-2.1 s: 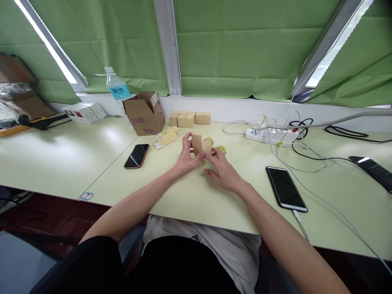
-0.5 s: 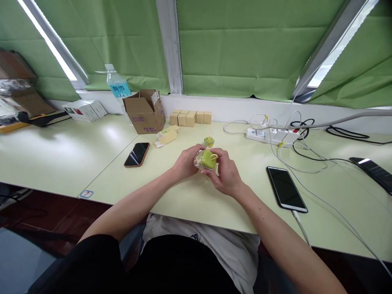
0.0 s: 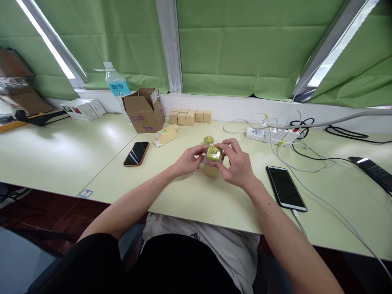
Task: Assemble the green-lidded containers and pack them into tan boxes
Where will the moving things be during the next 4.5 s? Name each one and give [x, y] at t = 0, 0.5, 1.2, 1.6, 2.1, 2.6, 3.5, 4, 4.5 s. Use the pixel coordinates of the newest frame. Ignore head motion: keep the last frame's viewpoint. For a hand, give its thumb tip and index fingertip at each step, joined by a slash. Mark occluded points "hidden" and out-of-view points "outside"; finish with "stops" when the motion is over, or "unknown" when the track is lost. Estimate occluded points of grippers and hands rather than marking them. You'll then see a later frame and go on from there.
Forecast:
small tan box: [211, 169] [210, 169] [211, 168] [211, 168] [212, 168] [211, 168] [211, 167] [212, 166] [205, 141]
green-lidded clear container: [214, 155] [213, 161] [212, 162] [211, 163] hidden hidden hidden hidden hidden
left hand: [206, 158]/[212, 154] [205, 159]/[212, 149] [202, 159]/[210, 150] [203, 158]/[210, 149] [212, 160]/[205, 143] [209, 163]/[210, 158] [209, 166]/[209, 168] [208, 173]/[209, 160] unknown
right hand: [212, 161]/[213, 147] [215, 167]/[211, 158] [215, 168]/[210, 160] [216, 163]/[212, 153] [214, 160]/[219, 143] [216, 161]/[218, 161] [216, 162]/[215, 167] [229, 145]/[228, 149] [230, 144]/[228, 148]

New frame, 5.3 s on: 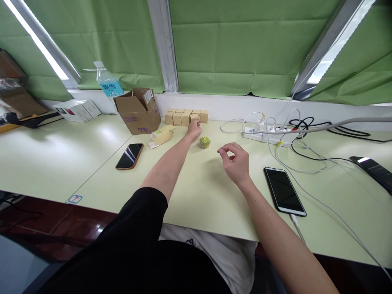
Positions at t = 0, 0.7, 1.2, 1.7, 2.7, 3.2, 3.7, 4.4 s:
small tan box: [161, 136] [153, 139] [174, 126] [209, 147] [206, 150] [210, 149] [204, 148] [203, 147]
left hand: [200, 129]/[201, 122] [178, 137]/[175, 127] [174, 137]/[169, 126] [206, 156]/[203, 135] [204, 155]/[203, 145] [204, 166]/[208, 144] [205, 157]/[200, 140] [206, 157]/[196, 144]
right hand: [220, 149]/[218, 154] [211, 166]/[211, 171] [206, 166]/[203, 161] [208, 155]/[208, 141] [207, 156]/[207, 144] [210, 152]/[210, 142] [208, 156]/[204, 140] [204, 160]/[203, 145]

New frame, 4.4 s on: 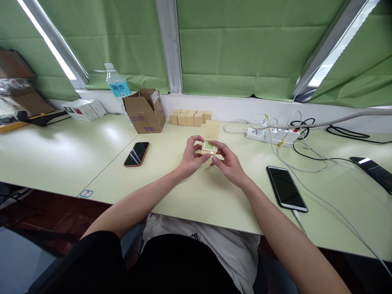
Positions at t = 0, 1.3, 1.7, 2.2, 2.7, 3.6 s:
small tan box: [209, 145] [210, 145] [209, 145] [192, 151] [196, 157] hidden
green-lidded clear container: [209, 142] [209, 142] [209, 142] [209, 142] [209, 142] [208, 155]
left hand: [212, 154]/[202, 142] [211, 152]/[203, 145] [210, 152]/[202, 143] [198, 154]/[195, 134] [187, 147]/[191, 133] unknown
right hand: [211, 156]/[209, 143] [212, 154]/[209, 140] [213, 154]/[209, 142] [208, 162]/[203, 159] [211, 148]/[215, 129] [200, 163]/[208, 148]

